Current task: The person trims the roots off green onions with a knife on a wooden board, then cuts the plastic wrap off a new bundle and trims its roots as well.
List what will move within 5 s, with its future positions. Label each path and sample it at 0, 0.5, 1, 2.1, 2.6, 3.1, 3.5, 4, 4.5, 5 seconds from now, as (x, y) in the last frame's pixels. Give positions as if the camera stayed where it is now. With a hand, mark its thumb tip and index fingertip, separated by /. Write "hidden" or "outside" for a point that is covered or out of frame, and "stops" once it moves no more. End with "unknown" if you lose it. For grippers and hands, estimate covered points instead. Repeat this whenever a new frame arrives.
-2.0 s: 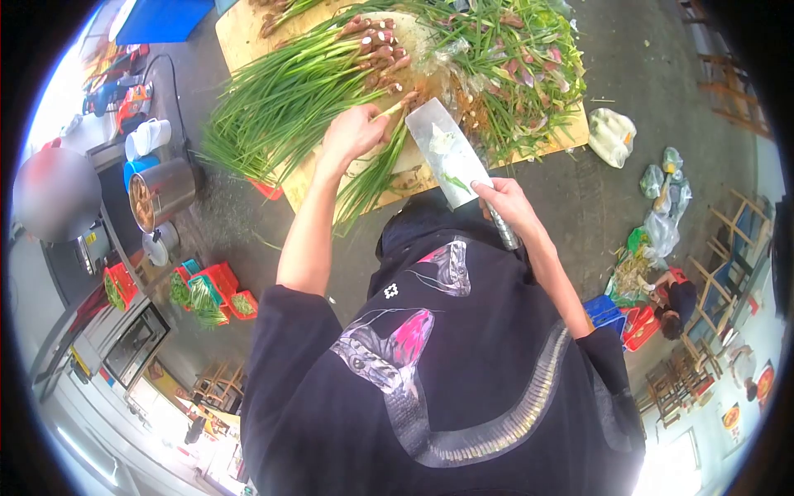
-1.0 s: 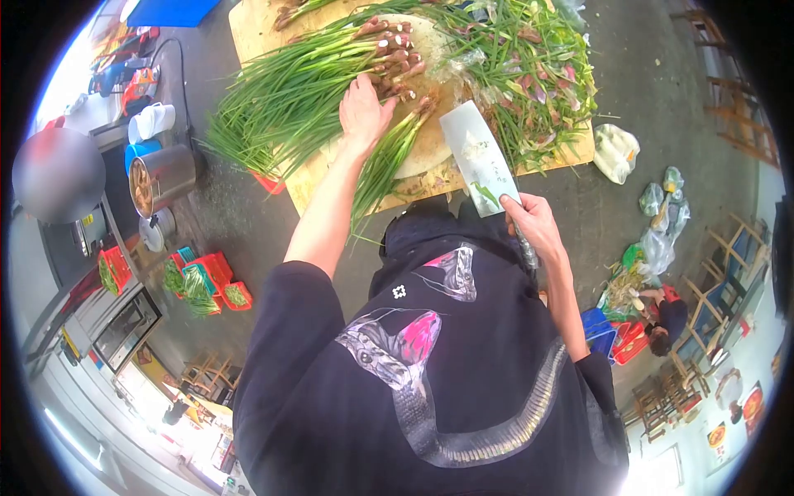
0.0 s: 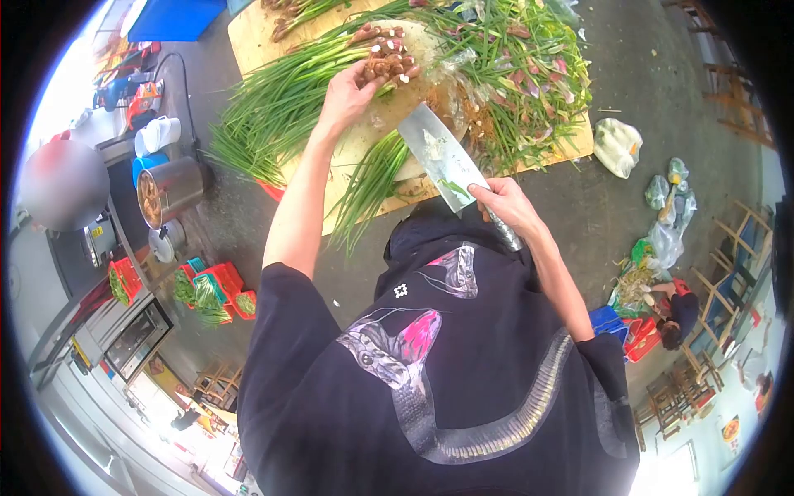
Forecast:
steel cleaver: (449, 166) (443, 164) (435, 159) (483, 170) (476, 166) (467, 165) (467, 168) (467, 167) (482, 166) (478, 171)
small bunch of green onions: (378, 170) (378, 170) (378, 170) (378, 170) (386, 172) (398, 175) (398, 175) (398, 175) (394, 170) (387, 175)
left hand: (382, 79)/(380, 65) (387, 68)/(405, 48) (342, 98)/(340, 86) (385, 107)/(385, 89) (423, 113)/(419, 103) (420, 105)/(409, 109) (401, 88)/(395, 95) (398, 110)/(394, 94) (420, 124)/(410, 107) (418, 124)/(412, 114)
right hand: (469, 187)/(471, 200) (464, 186)/(464, 196) (451, 171)/(452, 187) (506, 192)/(508, 211) (497, 186)/(500, 203) (486, 185)/(487, 201) (482, 187)/(485, 203) (484, 187)/(486, 203) (498, 189)/(504, 208) (498, 192)/(501, 208)

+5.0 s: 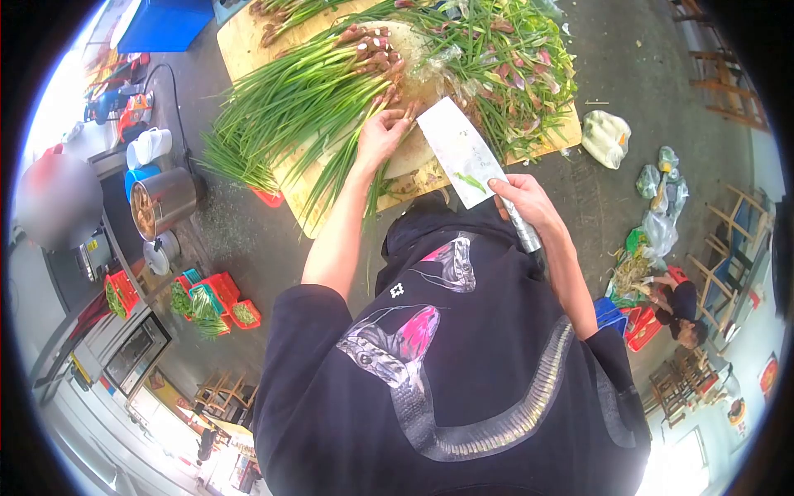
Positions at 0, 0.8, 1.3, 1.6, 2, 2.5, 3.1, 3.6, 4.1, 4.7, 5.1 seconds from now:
steel cleaver: (469, 162) (466, 163) (467, 159) (462, 158) (455, 159) (448, 161) (479, 161) (486, 164) (498, 135) (506, 135) (478, 130)
green onion: hidden hidden hidden hidden hidden hidden hidden hidden (391, 147) (403, 159) (408, 155)
left hand: (408, 121)/(401, 113) (402, 111)/(397, 115) (410, 130)/(397, 127) (407, 128)/(397, 124) (393, 120)/(386, 122) (361, 96)/(363, 103) (400, 123)/(396, 110) (403, 136)/(402, 124) (405, 133)/(397, 120) (417, 147)/(417, 137) (429, 139)/(418, 130)
right hand: (489, 182)/(493, 198) (485, 179)/(485, 193) (490, 181)/(493, 198) (482, 178)/(486, 194) (472, 179)/(477, 193) (465, 179)/(474, 197) (498, 185)/(501, 203) (505, 187)/(509, 205) (524, 157)/(535, 174) (535, 158)/(544, 172) (519, 155)/(517, 150)

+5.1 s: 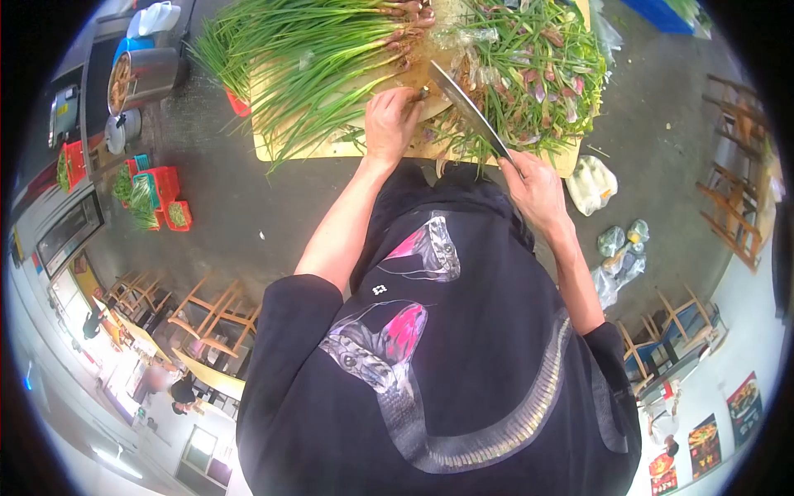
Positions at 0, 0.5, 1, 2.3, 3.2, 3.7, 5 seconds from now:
steel cleaver: (476, 118) (449, 113) (442, 109) (432, 105) (460, 104) (461, 108) (463, 110)
green onion: (392, 112) (395, 112) (387, 110) (381, 109) (375, 101) (364, 90) hidden
left hand: (421, 106)/(414, 92) (416, 105)/(415, 96) (412, 102)/(411, 94) (407, 99)/(405, 91) (391, 101)/(392, 88) (381, 89)/(380, 78) (371, 62)/(371, 48)
right hand: (505, 161)/(506, 156) (493, 149)/(490, 135) (487, 145)/(490, 139) (480, 136)/(480, 133) (488, 146)/(492, 150) (483, 152)/(486, 157) (482, 160)/(483, 165)

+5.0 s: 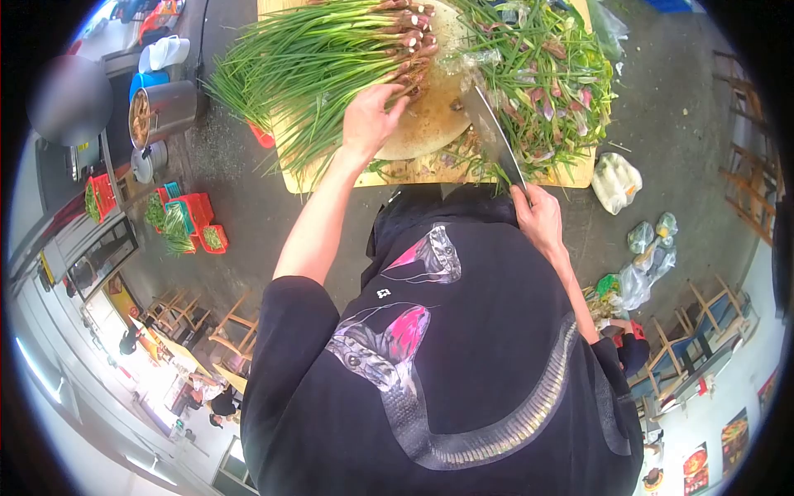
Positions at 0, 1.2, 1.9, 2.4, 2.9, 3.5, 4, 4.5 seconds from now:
steel cleaver: (495, 141) (475, 147) (467, 150) (466, 151) (472, 148) (465, 152) (464, 151) (456, 142)
green onion: (378, 109) (395, 141) stops
left hand: (403, 101)/(402, 87) (424, 133)/(429, 124) stops
right hand: (516, 190)/(518, 193) (509, 185)/(511, 181) (506, 190)/(508, 184) (498, 194)/(503, 190) (497, 194)/(501, 192) (500, 193)/(503, 188) (501, 193)/(505, 189) (496, 185)/(497, 182)

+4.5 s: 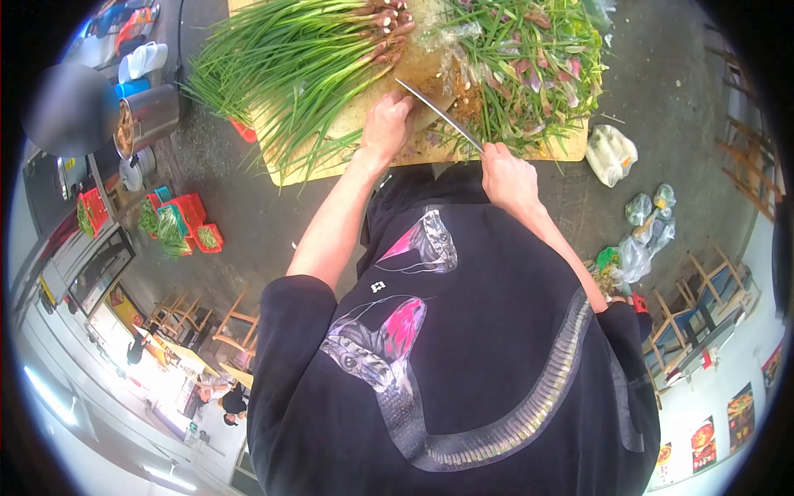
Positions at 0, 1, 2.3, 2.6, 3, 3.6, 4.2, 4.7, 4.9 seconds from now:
steel cleaver: (447, 119) (472, 105) (488, 105) (466, 108) (458, 111) (456, 114) (464, 104) (465, 96) (466, 98)
green onion: (385, 122) (345, 105) hidden hidden hidden hidden hidden hidden hidden
green onion: hidden hidden (370, 134) (367, 143) (364, 146) (365, 143) (367, 140) (356, 118) (305, 68)
left hand: (412, 111)/(416, 103) (370, 98)/(372, 86) (412, 110)/(415, 96) (412, 111)/(412, 99) (414, 108)/(412, 98) (418, 104)/(418, 97) (421, 103)/(419, 95) (392, 104)/(394, 89) (340, 52)/(344, 36)
right hand: (491, 160)/(492, 157) (497, 146)/(501, 145) (504, 151)/(506, 153) (492, 153)/(497, 160) (486, 155)/(491, 158) (484, 158)/(490, 161) (492, 147)/(497, 151) (487, 140)/(493, 145) (488, 140)/(496, 147)

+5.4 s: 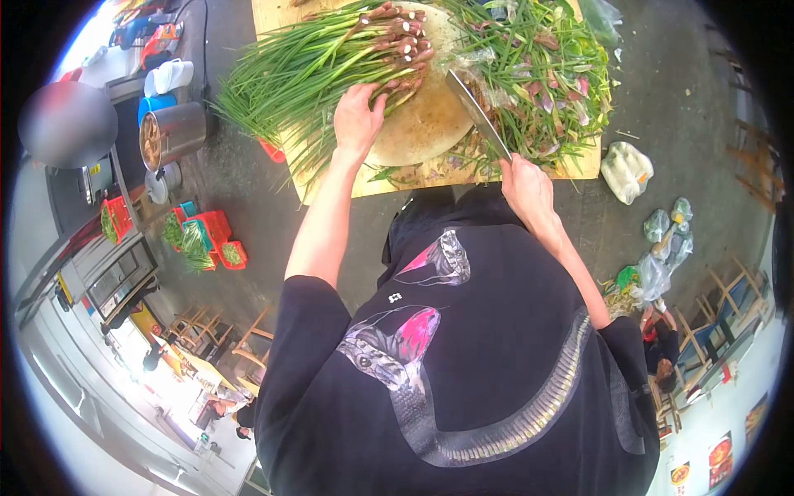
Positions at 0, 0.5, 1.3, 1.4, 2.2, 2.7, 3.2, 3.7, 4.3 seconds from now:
steel cleaver: (481, 122) (482, 119) (473, 137) (475, 136) (475, 139) (477, 141) (464, 139) (475, 143) (475, 138)
green onion: (362, 109) (384, 139) (400, 157) (401, 157) (401, 160) (401, 162) (403, 163) (416, 161) (419, 154)
left hand: (383, 93)/(379, 85) (420, 128)/(417, 121) (444, 133)/(441, 125) (445, 134)/(441, 126) (445, 136)/(442, 131) (447, 136)/(442, 131) (446, 138)/(440, 132) (447, 141)/(441, 138) (433, 132)/(435, 123)
right hand: (505, 163)/(512, 169) (503, 159)/(510, 165) (499, 177)/(507, 185) (500, 177)/(506, 185) (501, 181)/(508, 187) (501, 182)/(510, 189) (492, 176)/(500, 182) (505, 180)/(514, 187) (501, 178)/(510, 183)

